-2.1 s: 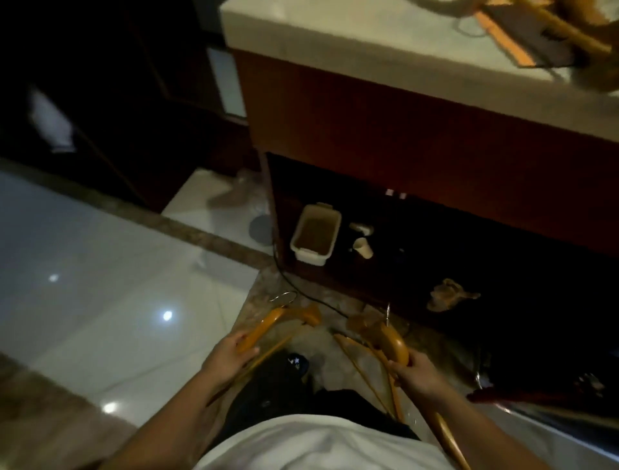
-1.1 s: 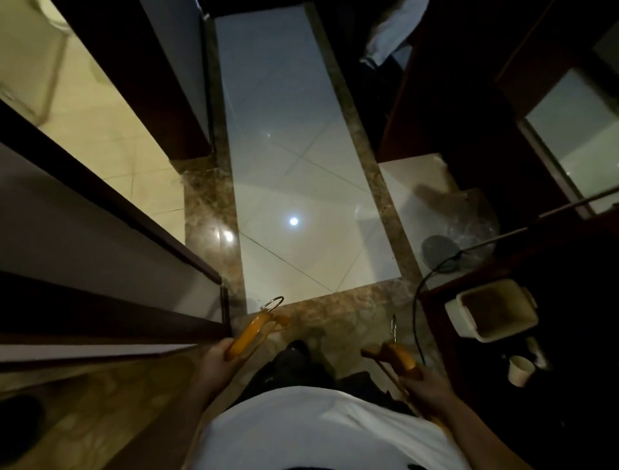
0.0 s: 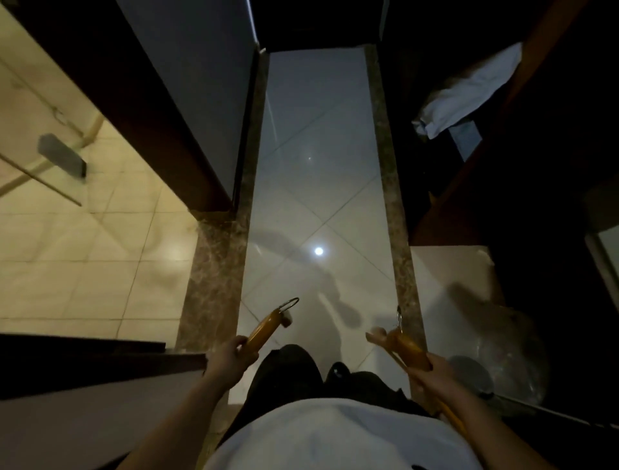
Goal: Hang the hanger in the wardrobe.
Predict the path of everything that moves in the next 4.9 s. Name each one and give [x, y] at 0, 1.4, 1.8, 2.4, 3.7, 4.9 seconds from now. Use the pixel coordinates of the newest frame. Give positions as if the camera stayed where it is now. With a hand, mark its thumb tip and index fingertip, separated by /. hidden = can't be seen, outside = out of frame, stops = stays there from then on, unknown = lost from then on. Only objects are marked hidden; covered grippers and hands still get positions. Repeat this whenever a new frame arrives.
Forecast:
wide-shouldered wooden hanger: [269, 324] [310, 95] [330, 51] outside outside outside
wide-shouldered wooden hanger: [404, 347] [389, 111] [406, 75] outside outside outside
left hand: [256, 352]/[250, 341] [301, 105]/[298, 104] [318, 56]/[316, 58] outside outside outside
right hand: [411, 374]/[411, 369] [397, 116]/[394, 119] [410, 78]/[410, 84] [399, 3]/[403, 10] outside outside

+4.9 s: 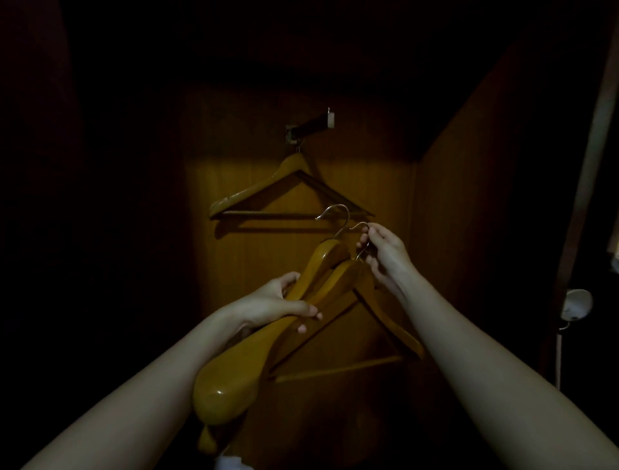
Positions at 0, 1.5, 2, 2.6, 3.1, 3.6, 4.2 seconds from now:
wide-shouldered wooden hanger: [325, 257] [292, 242] [265, 220] [254, 155] [248, 169] [242, 182] [287, 266]
wide-shouldered wooden hanger: [348, 276] [362, 241] [366, 218] [319, 162] [307, 164] [295, 166] [293, 165]
left hand: [314, 312]/[319, 287] [302, 280]/[293, 273] [284, 245]/[254, 226] [270, 181]/[240, 162] unknown
right hand: [371, 231]/[362, 228] [374, 249]/[383, 201] [381, 224]/[392, 182] [330, 169]/[338, 132] unknown

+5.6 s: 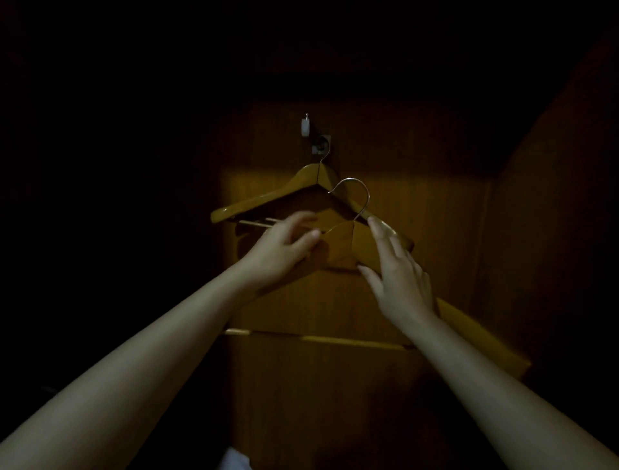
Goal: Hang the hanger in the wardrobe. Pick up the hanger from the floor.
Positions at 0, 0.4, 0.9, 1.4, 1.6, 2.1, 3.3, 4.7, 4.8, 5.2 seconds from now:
wide-shouldered wooden hanger: [348, 247] [336, 230] [334, 183] [320, 161] [312, 168] [312, 174] [378, 236] hidden hidden hidden
left hand: [316, 228]/[321, 211] [324, 181]/[328, 186] [324, 192]/[316, 169] [298, 180]/[301, 161] [288, 191]/[290, 179] [291, 195]/[284, 175] outside outside outside outside
right hand: [356, 263]/[370, 212] [348, 249]/[355, 205] [339, 199]/[352, 158] [337, 177]/[342, 139] [319, 179]/[332, 154] [326, 192]/[336, 158] outside unknown

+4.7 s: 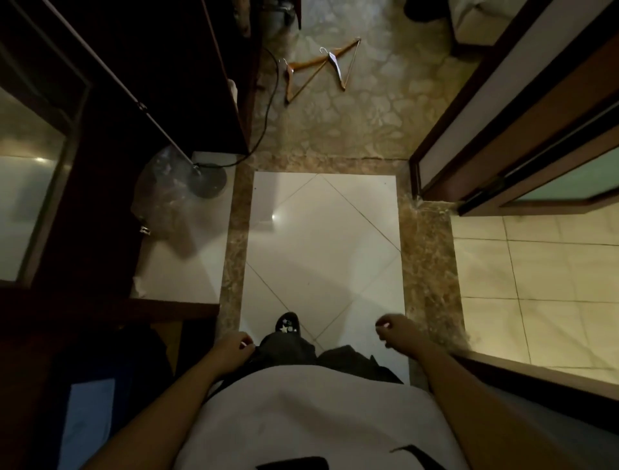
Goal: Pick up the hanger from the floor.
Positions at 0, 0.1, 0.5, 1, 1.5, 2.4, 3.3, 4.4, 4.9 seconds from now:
left hand: [253, 343]/[252, 346] [250, 325]/[250, 326] [257, 270]/[257, 275] [356, 125]/[355, 132] [301, 77]/[300, 85] outside outside [332, 42]/[326, 50] [318, 66]/[307, 68]
right hand: [376, 328]/[376, 328] [363, 288]/[363, 288] [368, 199]/[366, 204] [453, 174]/[451, 185] [402, 55]/[398, 66] outside outside [343, 34]/[338, 36] [337, 58]/[328, 53]

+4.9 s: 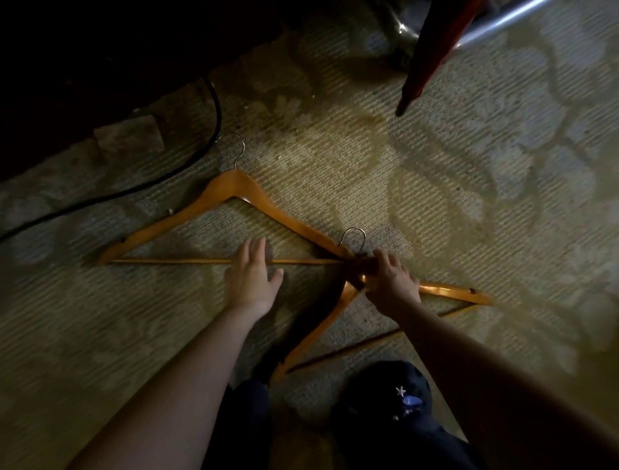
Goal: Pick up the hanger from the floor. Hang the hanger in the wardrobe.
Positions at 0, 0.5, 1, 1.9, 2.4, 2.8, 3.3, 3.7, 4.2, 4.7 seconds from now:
slim orange wooden hanger: [234, 188] [237, 185] [252, 208] hidden hidden hidden hidden hidden hidden hidden
slim orange wooden hanger: [360, 274] [354, 254] [349, 255] [336, 373] hidden hidden hidden hidden hidden hidden
left hand: [280, 265]/[261, 233] [256, 222]/[224, 179] [250, 221]/[228, 200] unknown
right hand: [369, 290]/[375, 247] [349, 266]/[360, 254] [347, 265]/[354, 248] outside/[385, 397] unknown

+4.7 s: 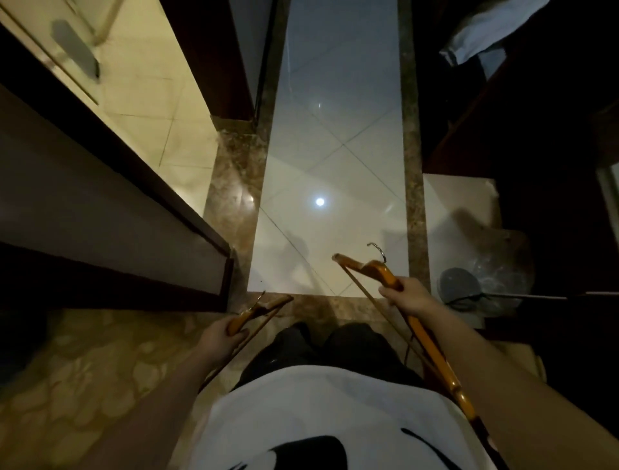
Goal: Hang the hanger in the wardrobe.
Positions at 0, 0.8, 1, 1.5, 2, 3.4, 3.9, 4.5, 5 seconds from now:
slim orange wooden hanger: [249, 315] [326, 135] [338, 95] [277, 43] outside outside outside outside outside
slim orange wooden hanger: [380, 272] [439, 177] [445, 149] [381, 38] [409, 5] outside outside outside outside
left hand: [248, 333]/[248, 332] [327, 144]/[323, 146] [337, 104]/[335, 104] [275, 49]/[274, 50] outside/[312, 1] outside outside outside outside
right hand: [378, 288]/[380, 294] [438, 184]/[437, 193] [439, 153]/[438, 162] [378, 41]/[379, 51] [405, 6]/[406, 16] outside outside outside outside

